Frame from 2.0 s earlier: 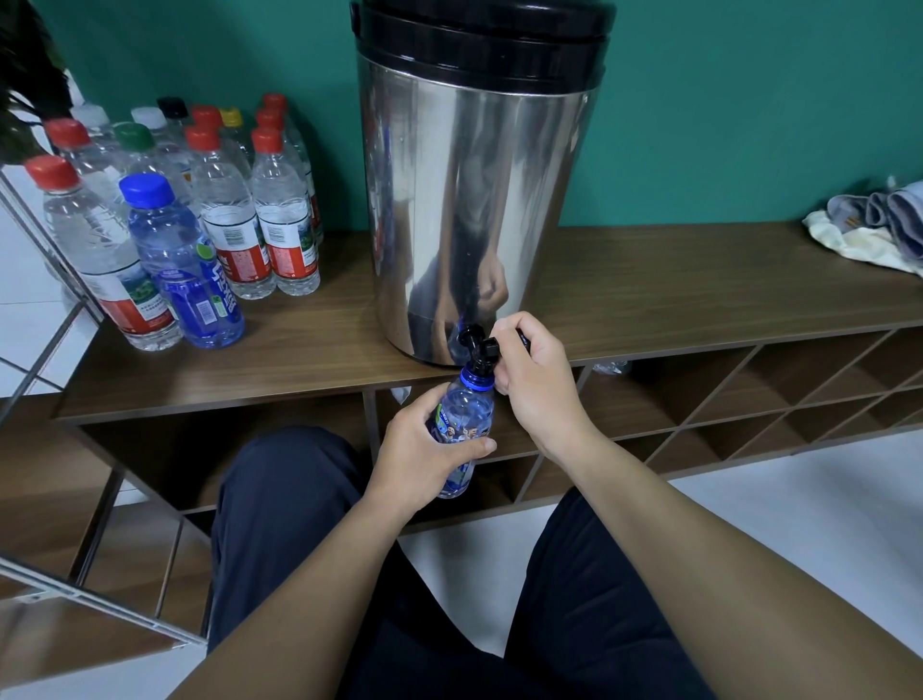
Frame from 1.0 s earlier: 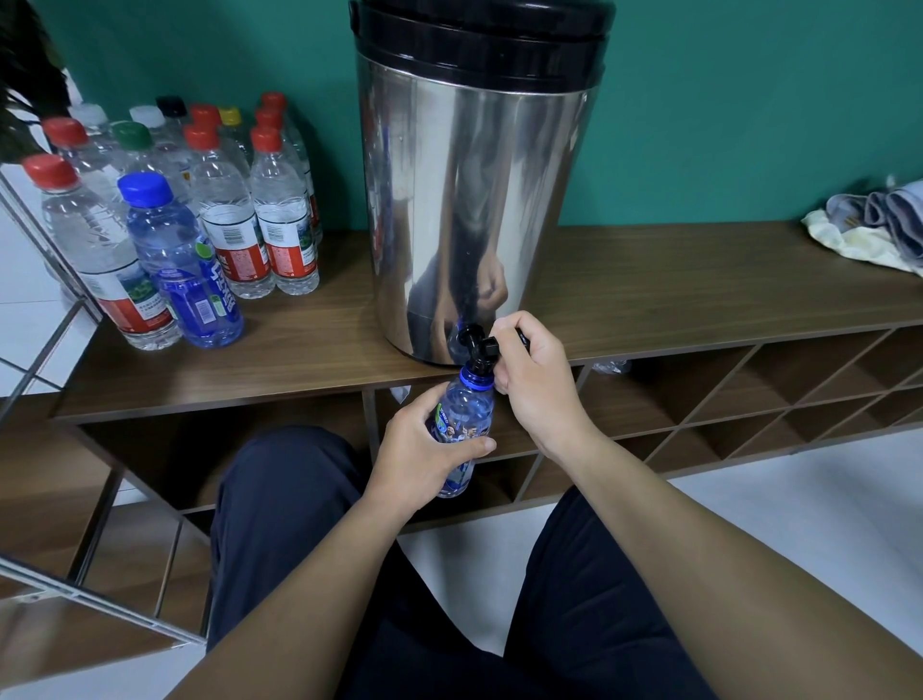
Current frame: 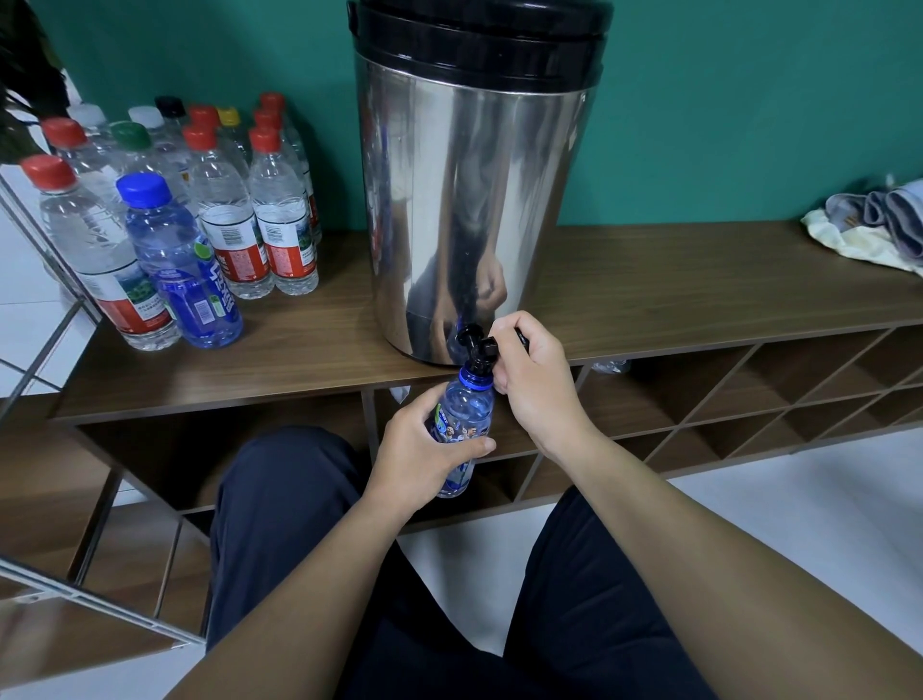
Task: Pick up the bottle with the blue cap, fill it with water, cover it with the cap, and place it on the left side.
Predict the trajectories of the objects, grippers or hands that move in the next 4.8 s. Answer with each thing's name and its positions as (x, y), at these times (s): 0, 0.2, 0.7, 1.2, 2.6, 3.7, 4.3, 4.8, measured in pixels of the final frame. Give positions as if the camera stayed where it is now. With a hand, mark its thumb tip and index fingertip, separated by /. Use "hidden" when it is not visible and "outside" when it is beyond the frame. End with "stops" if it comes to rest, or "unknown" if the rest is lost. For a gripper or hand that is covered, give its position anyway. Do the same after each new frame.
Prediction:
right hand: (499, 324)/(495, 350) (499, 324)/(495, 350) (499, 324)/(495, 350) (498, 325)/(494, 350) (497, 327)/(493, 351) (499, 323)/(492, 350) (498, 323)/(490, 345) (490, 318)/(486, 327)

